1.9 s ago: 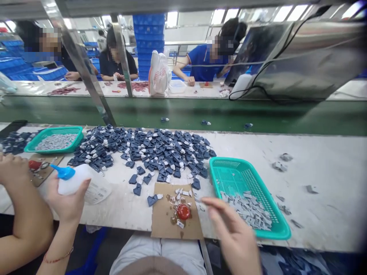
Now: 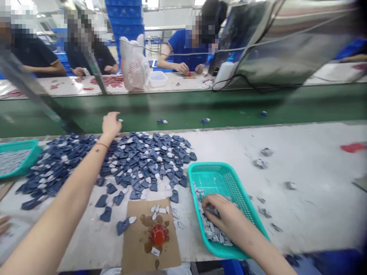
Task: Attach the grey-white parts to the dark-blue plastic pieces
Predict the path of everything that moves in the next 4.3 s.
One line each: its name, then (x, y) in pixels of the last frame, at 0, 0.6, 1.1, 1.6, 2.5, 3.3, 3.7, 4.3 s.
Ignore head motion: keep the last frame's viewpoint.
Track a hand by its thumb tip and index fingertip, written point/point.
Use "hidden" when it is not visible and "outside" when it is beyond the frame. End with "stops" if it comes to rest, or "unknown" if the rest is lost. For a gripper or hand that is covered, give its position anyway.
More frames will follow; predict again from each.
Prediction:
dark-blue plastic piece with white tip: (119, 120) (110, 111) (134, 210) (123, 228) (119, 246) (126, 261) outside outside
small grey-white part: hidden (208, 201) (193, 217) (147, 228) (152, 240) (133, 265) outside outside
left hand: (124, 119)/(124, 116) (118, 113)/(112, 111) (142, 208)/(152, 191) (135, 232)/(144, 207) (122, 240)/(136, 223) (125, 257)/(133, 240) outside/(124, 260) outside/(128, 274)
right hand: (207, 207)/(204, 209) (212, 203)/(206, 200) (193, 216)/(194, 216) (152, 236)/(146, 227) (155, 240)/(151, 238) (132, 266)/(134, 258) outside outside/(121, 267)

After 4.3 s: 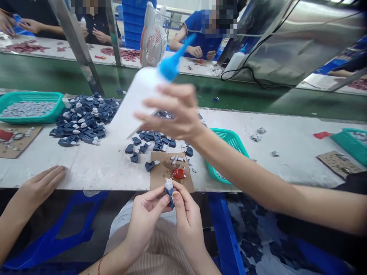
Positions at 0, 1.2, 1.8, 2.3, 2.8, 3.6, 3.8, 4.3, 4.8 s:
dark-blue plastic piece with white tip: (169, 192) (134, 89) (126, 91) hidden hidden hidden hidden hidden hidden
dark-blue plastic piece with white tip: (122, 92) (122, 92) (126, 71) (155, 86) (176, 115) hidden hidden hidden hidden
dark-blue plastic piece with white tip: (216, 99) (216, 99) (216, 99) (216, 99) (216, 99) (188, 88) (188, 79) (171, 123) (159, 155)
small grey-white part: hidden hidden hidden hidden hidden (222, 145) (221, 145) (191, 163) (180, 167)
left hand: (171, 195)/(171, 184) (137, 86)/(135, 84) (130, 82)/(127, 79) (157, 91)/(156, 91) (176, 117)/(178, 118) (188, 93)/(186, 92) (185, 86)/(183, 86) (164, 137)/(160, 134) (160, 164)/(157, 162)

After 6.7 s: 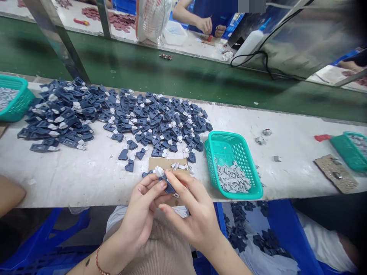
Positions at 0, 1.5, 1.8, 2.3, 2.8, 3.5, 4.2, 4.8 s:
dark-blue plastic piece with white tip: (164, 180) (178, 153) (150, 96) (145, 86) (141, 77) stops
dark-blue plastic piece with white tip: hidden hidden hidden hidden (204, 91) (165, 167) (178, 180) (179, 182)
small grey-white part: hidden hidden hidden hidden (225, 154) (189, 184) (189, 183) (182, 186)
left hand: (167, 181)/(163, 176) (179, 156)/(177, 147) (155, 102)/(151, 93) (165, 80)/(166, 75) (176, 116)/(179, 112) (164, 173)/(160, 167) (179, 187)/(178, 180) (181, 188)/(178, 181)
right hand: (168, 199)/(168, 171) (232, 165)/(225, 160) (222, 157)/(216, 159) (226, 155)/(223, 158) (227, 155)/(221, 154) (193, 183)/(187, 186) (190, 184)/(188, 182) (184, 187)/(179, 183)

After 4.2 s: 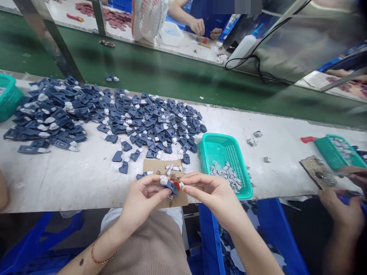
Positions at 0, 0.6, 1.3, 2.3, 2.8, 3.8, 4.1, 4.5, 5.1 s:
dark-blue plastic piece with white tip: (169, 184) (170, 186) (178, 190) (154, 68) (115, 74) stops
dark-blue plastic piece with white tip: hidden hidden hidden hidden (149, 109) (143, 126) (156, 174) (169, 184) (166, 186)
small grey-white part: hidden hidden hidden (224, 160) (211, 167) (178, 186) (180, 185) (180, 188) (175, 192)
left hand: (172, 188)/(171, 182) (174, 190)/(171, 183) (179, 195)/(181, 185) (150, 77)/(147, 77) (166, 105)/(163, 107) (155, 130)/(151, 124) (162, 177)/(160, 171) (175, 192)/(173, 184) (173, 194)/(171, 186)
right hand: (183, 187)/(181, 184) (177, 190)/(172, 185) (178, 181)/(164, 171) (224, 159)/(223, 161) (224, 160)/(221, 165) (182, 186)/(177, 188) (183, 187)/(179, 186) (181, 190)/(178, 186) (178, 195)/(173, 191)

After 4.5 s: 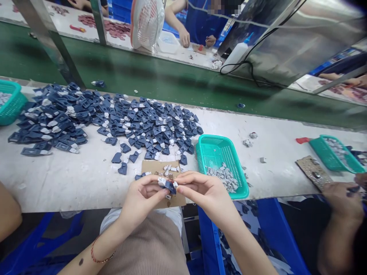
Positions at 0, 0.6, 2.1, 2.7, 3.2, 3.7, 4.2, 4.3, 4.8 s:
dark-blue plastic piece with white tip: (167, 184) (164, 186) (133, 103) (120, 94) (110, 86) stops
dark-blue plastic piece with white tip: (241, 105) (241, 105) (241, 105) (241, 105) (241, 105) (275, 69) (171, 142) (158, 160) (155, 183)
small grey-white part: hidden hidden hidden hidden (219, 162) (214, 166) (207, 172) (191, 179) (175, 185)
left hand: (171, 190)/(169, 183) (169, 192)/(168, 184) (151, 99)/(149, 98) (162, 85)/(159, 81) (210, 101)/(212, 95) (216, 97)/(214, 94) (176, 141)/(170, 134) (163, 159)/(158, 152) (157, 186)/(152, 180)
right hand: (177, 187)/(174, 183) (174, 192)/(169, 189) (228, 167)/(220, 169) (221, 159)/(216, 160) (225, 163)/(218, 163) (222, 163)/(217, 163) (210, 171)/(207, 172) (198, 178)/(194, 181) (177, 185)/(175, 192)

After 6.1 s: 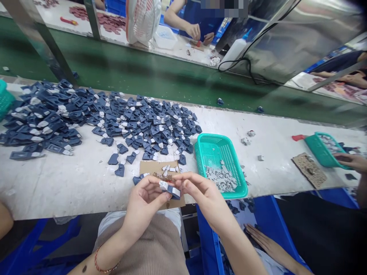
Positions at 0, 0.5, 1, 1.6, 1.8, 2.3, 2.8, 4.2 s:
dark-blue plastic piece with white tip: (170, 189) (170, 187) (164, 173) (172, 70) (173, 74) stops
dark-blue plastic piece with white tip: (220, 101) (220, 101) (220, 101) (220, 101) (220, 101) (217, 82) (233, 68) (154, 192)
small grey-white part: hidden hidden hidden hidden hidden (222, 156) (219, 156) (172, 187)
left hand: (172, 191)/(164, 187) (174, 193)/(172, 184) (164, 176)/(168, 173) (155, 86)/(154, 86) (160, 83)/(157, 83) (202, 95)/(198, 91) (201, 91)/(199, 81) (155, 196)/(156, 189)
right hand: (179, 182)/(171, 181) (172, 178)/(160, 176) (228, 160)/(222, 158) (219, 154)/(215, 157) (218, 155)/(215, 159) (226, 158)/(222, 157) (222, 158)/(216, 155) (175, 188)/(170, 187)

